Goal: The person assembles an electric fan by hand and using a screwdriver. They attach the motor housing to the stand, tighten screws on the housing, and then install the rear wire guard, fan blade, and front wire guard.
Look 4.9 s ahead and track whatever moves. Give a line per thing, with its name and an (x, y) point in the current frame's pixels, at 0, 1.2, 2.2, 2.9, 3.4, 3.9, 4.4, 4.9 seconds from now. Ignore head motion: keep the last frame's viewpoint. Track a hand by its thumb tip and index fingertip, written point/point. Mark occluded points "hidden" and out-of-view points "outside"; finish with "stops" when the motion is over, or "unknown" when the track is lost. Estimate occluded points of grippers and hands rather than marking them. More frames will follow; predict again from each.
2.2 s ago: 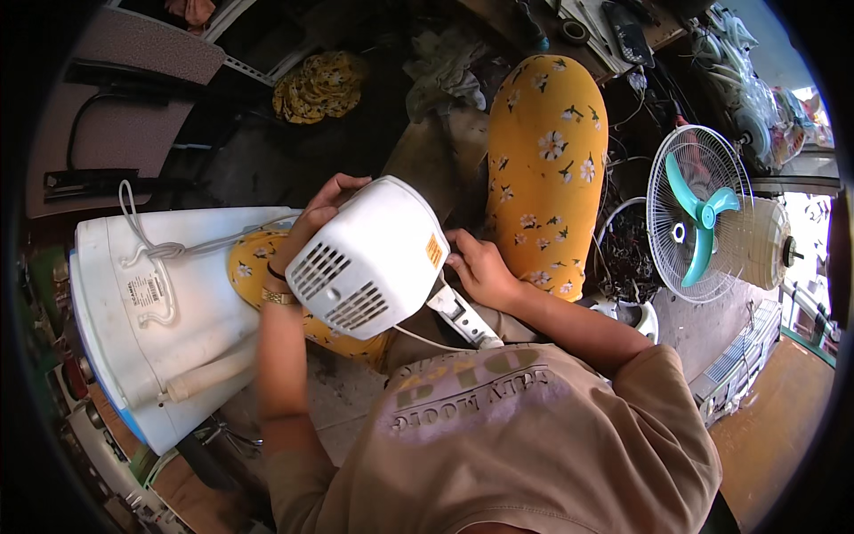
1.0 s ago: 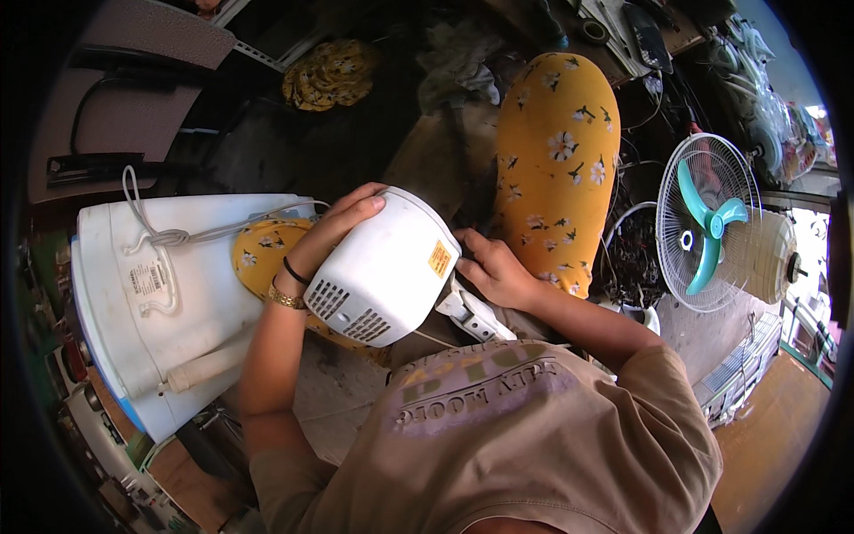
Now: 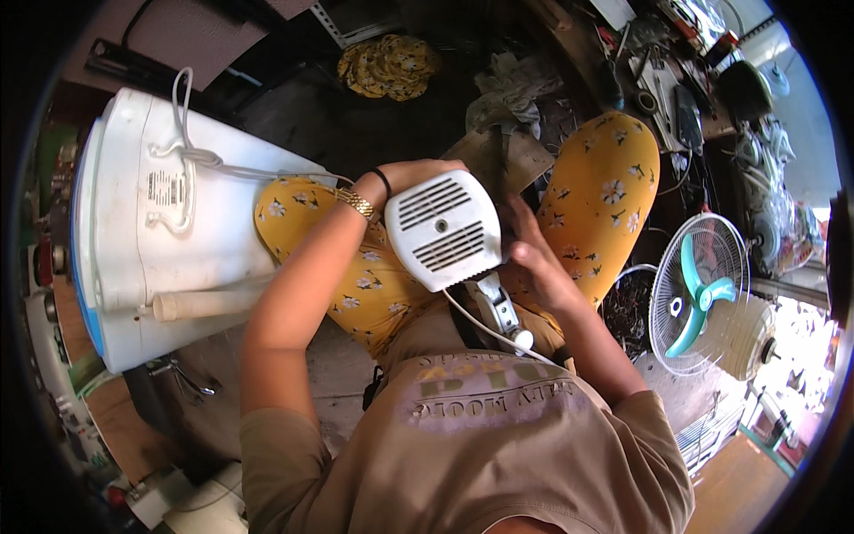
white fan motor housing: (443, 231) (489, 250) (495, 260) (480, 219) (488, 248) (478, 251) (471, 247) (465, 247)
left hand: (473, 167)/(463, 195) (512, 184)/(507, 190) (500, 186)/(516, 195) (487, 151)/(501, 176) (517, 192)/(518, 206) (501, 197)/(510, 205) (493, 195)/(506, 213) (484, 186)/(498, 216)
right hand: (516, 249)/(511, 206) (549, 258)/(509, 219) (539, 247)/(507, 206) (508, 225)/(514, 183) (507, 265)/(524, 210) (490, 273)/(522, 208) (563, 294)/(551, 274) (638, 341)/(638, 333)

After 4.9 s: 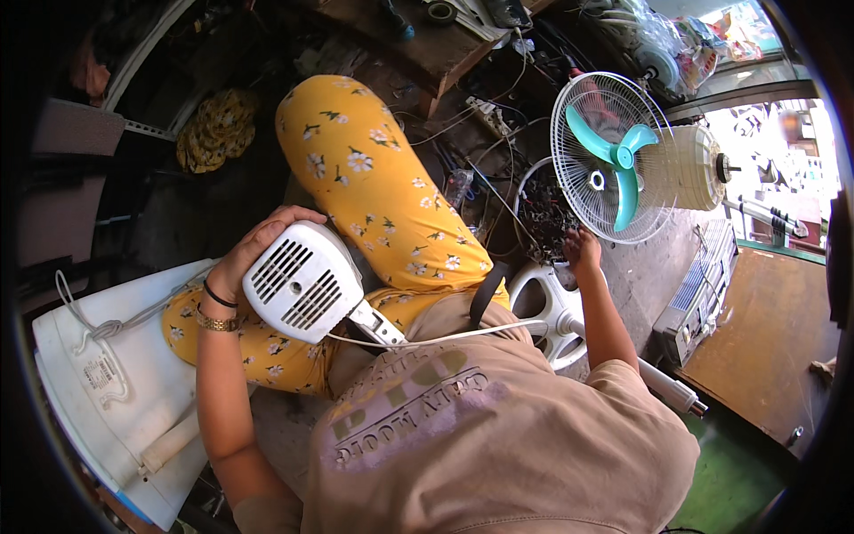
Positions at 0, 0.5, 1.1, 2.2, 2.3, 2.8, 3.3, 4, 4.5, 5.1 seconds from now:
left hand: (278, 220)/(323, 229) (269, 224)/(316, 225) (257, 234)/(311, 229) (259, 225)/(307, 228) (260, 223)/(308, 227) (260, 225)/(306, 223) (264, 225)/(309, 225) (262, 219)/(312, 222) (260, 218)/(312, 226) (261, 212)/(312, 220)
right hand: (581, 233)/(577, 226) (610, 233)/(603, 234) (591, 227)/(589, 233) (559, 236)/(575, 235) (559, 236)/(576, 234) (551, 228)/(577, 228) (570, 236)/(575, 228) (581, 242)/(580, 234) (583, 235)/(582, 230) (567, 221)/(579, 233)

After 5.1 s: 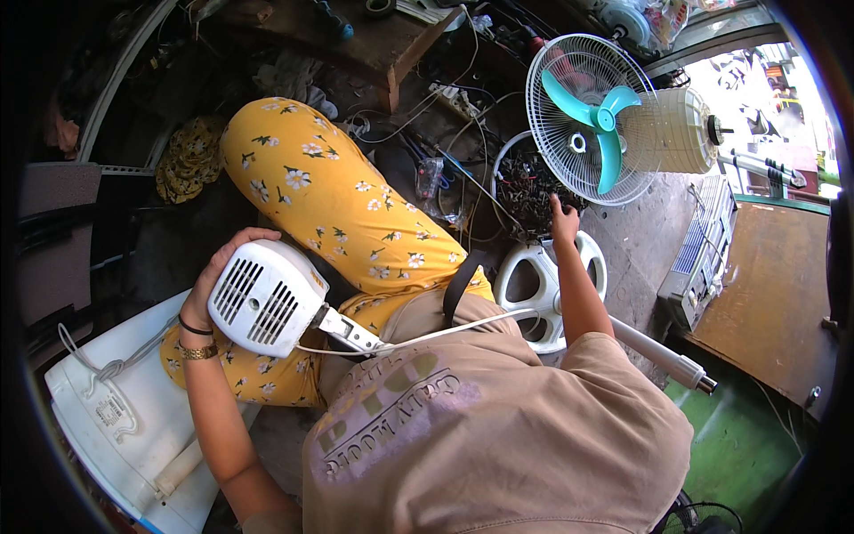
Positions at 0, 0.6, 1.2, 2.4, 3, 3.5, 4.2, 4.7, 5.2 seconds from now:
right hand: (551, 196)/(567, 207) (541, 208)/(562, 200) (569, 219)/(588, 222) (547, 218)/(550, 204) (524, 222)/(522, 216) (529, 210)/(537, 203) (517, 206)/(519, 191) (523, 215)/(530, 196) (526, 208)/(526, 190)

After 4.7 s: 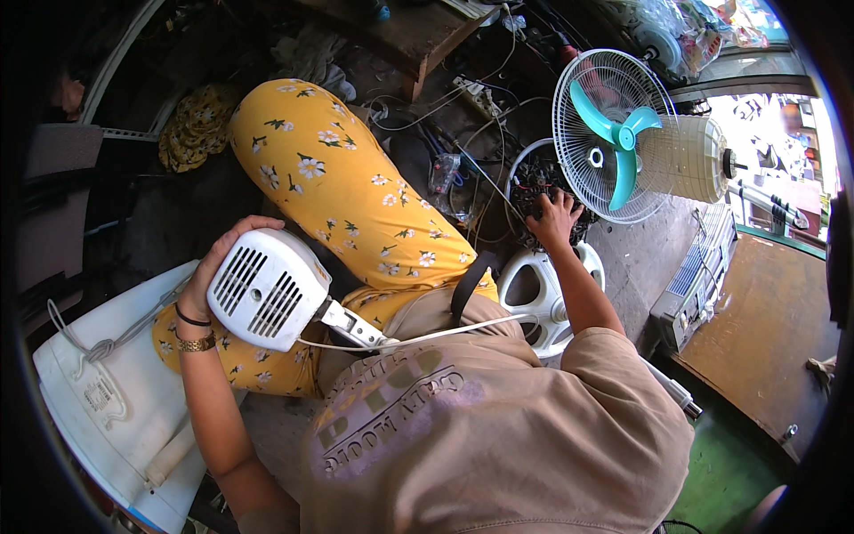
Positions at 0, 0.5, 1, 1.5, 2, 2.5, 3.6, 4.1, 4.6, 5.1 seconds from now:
white fan motor housing: (270, 288) (266, 289) (294, 282) (290, 285) (273, 285) (271, 282) (271, 282) (276, 274) (289, 266) (277, 274)
wire fan guard with teal blade: (615, 136) (615, 136) (615, 136) (615, 136) (615, 136) (615, 136) (614, 134) (623, 130) outside (114, 137)
left hand: (226, 225)/(277, 225) (229, 234)/(277, 231) (267, 221)/(303, 223) (264, 228)/(301, 226) (235, 227)/(286, 225) (237, 221)/(282, 222) (239, 222)/(280, 223) (245, 213)/(286, 217) (262, 212)/(295, 212) (242, 222)/(281, 219)
right hand: (531, 220)/(541, 202) (535, 213)/(537, 196) (539, 210)/(545, 194) (536, 207)/(545, 193) (555, 206)/(558, 202) (561, 204)/(562, 195) (576, 184)/(567, 173) (587, 192)/(581, 182) (650, 129)/(639, 111) (196, 102)/(190, 89)

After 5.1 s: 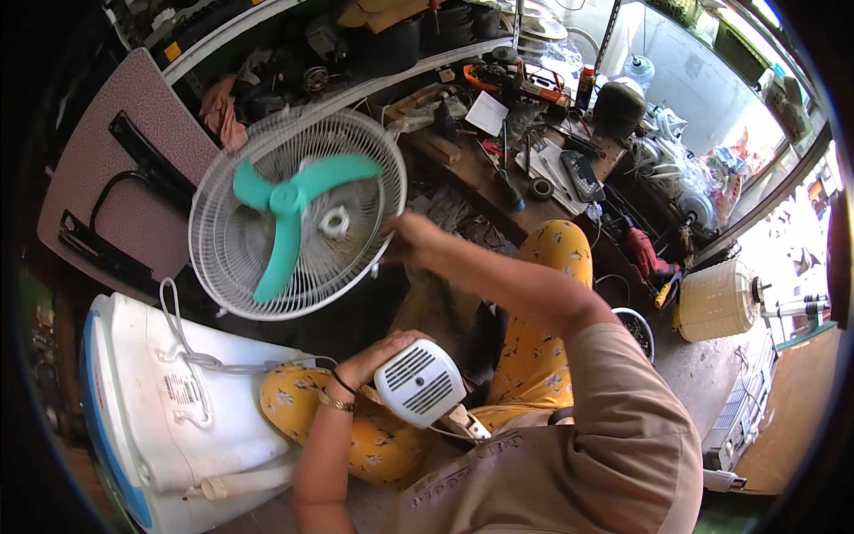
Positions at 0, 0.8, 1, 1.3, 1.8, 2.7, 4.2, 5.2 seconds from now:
white fan motor housing: (419, 382) (415, 384) (414, 387) (412, 394) (403, 396) (418, 392) (434, 382) (436, 389)
wire fan guard with teal blade: (298, 214) (353, 269) stops
white bucket of screws: (634, 334) (634, 334) (634, 334) (634, 334) (609, 361) (572, 349) (579, 346) (579, 346)
left hand: (409, 335)/(429, 344) (405, 339)/(429, 345) (405, 341)/(432, 352) (403, 345)/(430, 354) (374, 348)/(404, 358) (388, 341)/(418, 355) (417, 333)/(438, 346) (430, 345)/(446, 348)
right hand: (379, 229)/(372, 216) (391, 263)/(396, 264) (418, 188)/(410, 179) (660, 194)/(650, 182) (655, 352)/(647, 362) (595, 303)/(598, 298) (563, 336)/(564, 333) (568, 321)/(567, 315)

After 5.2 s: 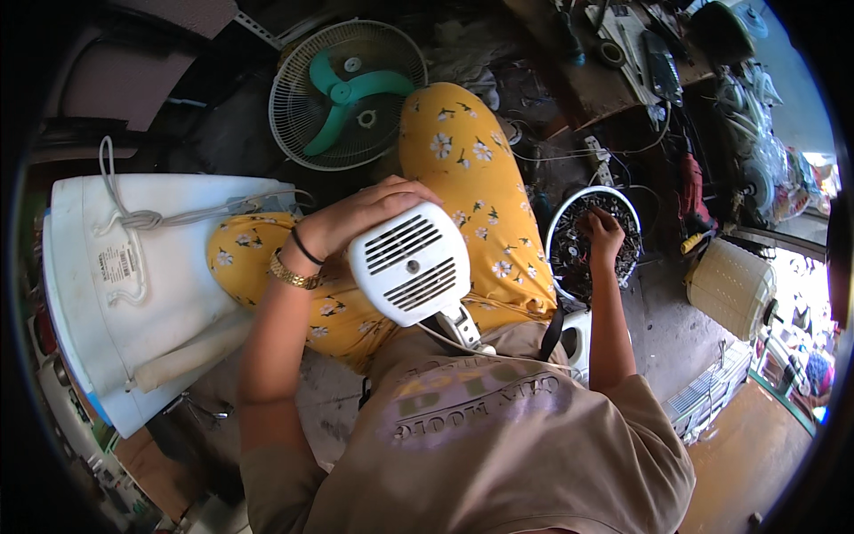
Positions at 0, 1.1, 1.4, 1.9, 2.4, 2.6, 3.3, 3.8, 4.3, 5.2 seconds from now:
left hand: (413, 203)/(438, 207) (383, 184)/(417, 201) (380, 186)/(416, 202) (382, 189)/(417, 203) (384, 188)/(419, 204) (387, 191)/(420, 204) (390, 184)/(422, 200) (400, 204)/(431, 208) (415, 209)/(445, 210) (429, 213)/(441, 216)
right hand: (591, 215)/(591, 207) (563, 248)/(567, 221) (562, 262)/(566, 236) (551, 251)/(556, 228) (560, 258)/(559, 243) (594, 219)/(592, 217) (603, 210)/(601, 209) (594, 210)/(591, 210) (498, 258)/(496, 245) (443, 277)/(438, 265)

